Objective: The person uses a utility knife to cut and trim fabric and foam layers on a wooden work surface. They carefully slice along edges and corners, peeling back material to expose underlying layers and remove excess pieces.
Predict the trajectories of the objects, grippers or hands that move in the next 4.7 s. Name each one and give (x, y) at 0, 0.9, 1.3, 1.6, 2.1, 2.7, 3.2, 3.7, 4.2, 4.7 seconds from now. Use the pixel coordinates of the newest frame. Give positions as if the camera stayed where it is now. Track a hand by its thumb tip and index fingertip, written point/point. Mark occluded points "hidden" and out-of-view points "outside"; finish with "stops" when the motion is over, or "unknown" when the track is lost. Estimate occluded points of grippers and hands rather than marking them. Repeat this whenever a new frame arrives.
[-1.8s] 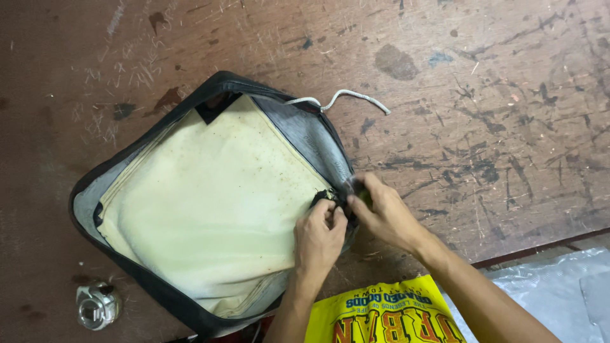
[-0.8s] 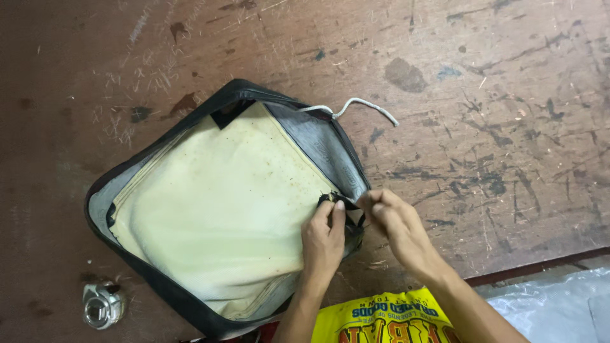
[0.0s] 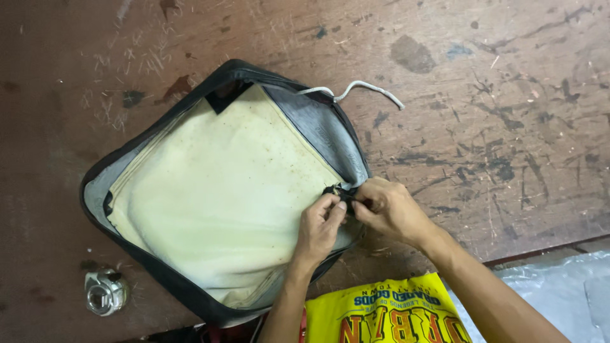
yellow-green utility knife: (360, 200) (361, 194) (362, 192) (365, 193) (362, 177) (367, 192) (365, 185) (382, 191) (379, 190) (398, 190)
left hand: (345, 202)/(346, 208) (342, 210)/(345, 215) (349, 204)/(343, 210) (355, 198)/(348, 207) (345, 212)/(342, 225) (342, 207)/(340, 220) (346, 209)/(344, 219) (362, 203)/(343, 192) (353, 194)/(344, 191) (353, 194)/(347, 196)
right hand: (351, 203)/(358, 198) (350, 192)/(351, 186) (347, 197)/(350, 190) (354, 196)/(353, 187) (346, 174)/(353, 169) (352, 203)/(352, 175) (348, 185)/(356, 179) (370, 195)/(365, 185) (366, 184)/(363, 179) (403, 184)/(383, 166)

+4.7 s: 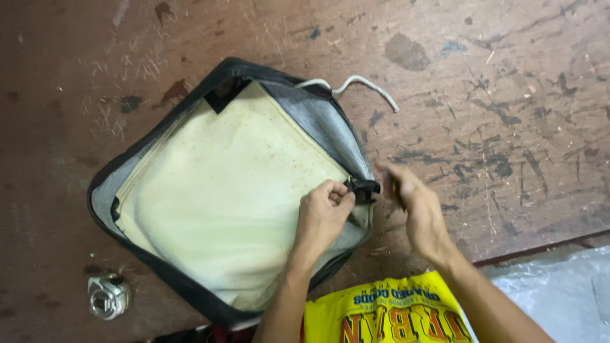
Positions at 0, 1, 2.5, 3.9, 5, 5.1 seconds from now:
black seat cover with cream foam lining: (231, 191) (233, 192) (234, 193) (239, 194) (255, 188) (255, 188)
yellow-green utility knife: (396, 189) (374, 209) (388, 167) (404, 201) (407, 199) (408, 198)
left hand: (352, 194)/(346, 195) (357, 200)/(352, 202) (356, 202)/(354, 198) (359, 203)/(350, 189) (376, 197)/(367, 176) (376, 196)/(369, 177)
right hand: (401, 183)/(381, 164) (370, 215)/(370, 201) (371, 160)/(381, 161) (383, 201)/(382, 197) (393, 203)/(389, 190) (394, 201)/(388, 191)

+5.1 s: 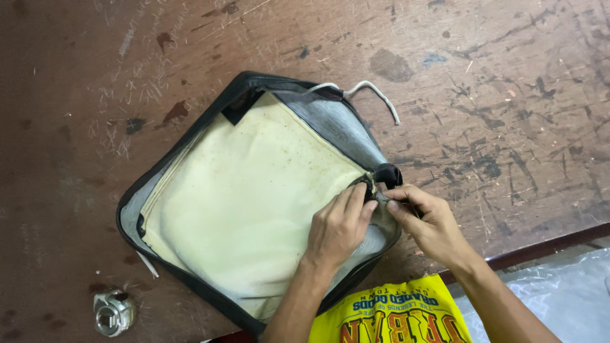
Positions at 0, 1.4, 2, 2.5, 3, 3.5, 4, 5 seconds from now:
black seat cover with cream foam lining: (254, 200) (264, 194) (261, 189) (263, 192) (262, 194) (263, 191) (261, 190) (268, 190)
yellow-green utility knife: (404, 204) (437, 182) (395, 207) (400, 194) (403, 200) (396, 197) (397, 198) (399, 180)
left hand: (372, 202)/(364, 184) (388, 175)/(385, 169) (385, 178)/(386, 155) (378, 173)/(383, 156) (390, 176)/(377, 172) (379, 171)/(374, 172) (381, 170)/(376, 172) (384, 154)/(380, 158)
right hand: (391, 207)/(384, 197) (432, 177)/(424, 169) (398, 193)/(397, 188) (395, 190)/(398, 184) (394, 192)/(396, 186) (387, 192)/(391, 188) (388, 193)/(392, 189) (390, 173)/(396, 171)

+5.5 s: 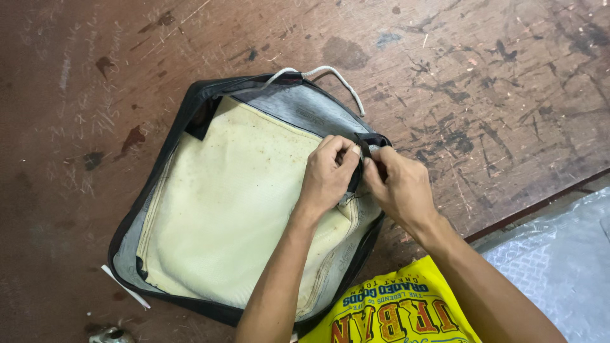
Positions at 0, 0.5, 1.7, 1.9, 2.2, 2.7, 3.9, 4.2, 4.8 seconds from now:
black seat cover with cream foam lining: (244, 202) (245, 202) (245, 202) (245, 201) (246, 202) (251, 201) (258, 184) (255, 184) (247, 195)
yellow-green utility knife: (375, 166) (376, 170) (396, 169) (398, 166) (391, 172) (399, 143) (365, 143) (364, 143) (364, 162)
left hand: (357, 146)/(355, 152) (355, 146)/(353, 150) (361, 156)/(353, 148) (366, 189)/(349, 153) (354, 184)/(350, 157) (369, 183)/(350, 150) (354, 120)/(342, 96) (360, 101)/(351, 60) (306, 117)/(289, 81)
right hand: (363, 157)/(370, 154) (364, 166)/(369, 161) (387, 162)/(388, 163) (391, 156)/(386, 155) (368, 163)/(375, 134) (378, 143)/(376, 145) (350, 102)/(342, 104) (342, 93)/(339, 107) (344, 124)/(338, 131)

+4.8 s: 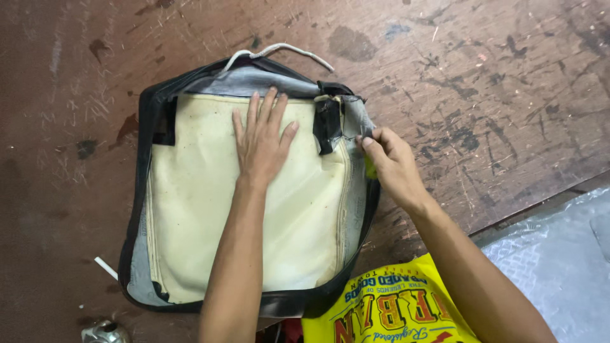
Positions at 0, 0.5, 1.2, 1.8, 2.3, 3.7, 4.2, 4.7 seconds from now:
black seat cover with cream foam lining: (248, 189) (249, 190) (259, 180) (266, 176) (267, 174) (263, 177) (265, 178) (262, 186)
yellow-green utility knife: (369, 157) (397, 134) (404, 118) (418, 105) (400, 147) (407, 172) (413, 130) (415, 121)
left hand: (309, 109)/(292, 72) (347, 89)/(322, 62) (353, 79)/(363, 46) (383, 124)/(366, 75) (395, 132)/(398, 95) (384, 156)/(384, 133) (387, 140)/(377, 120) (384, 156)/(376, 140)
right hand: (349, 117)/(343, 125) (363, 95)/(365, 95) (363, 123)/(374, 119) (373, 112)/(408, 85) (406, 90)/(390, 90) (405, 138)/(390, 132) (371, 116)/(403, 69) (384, 97)/(399, 74)

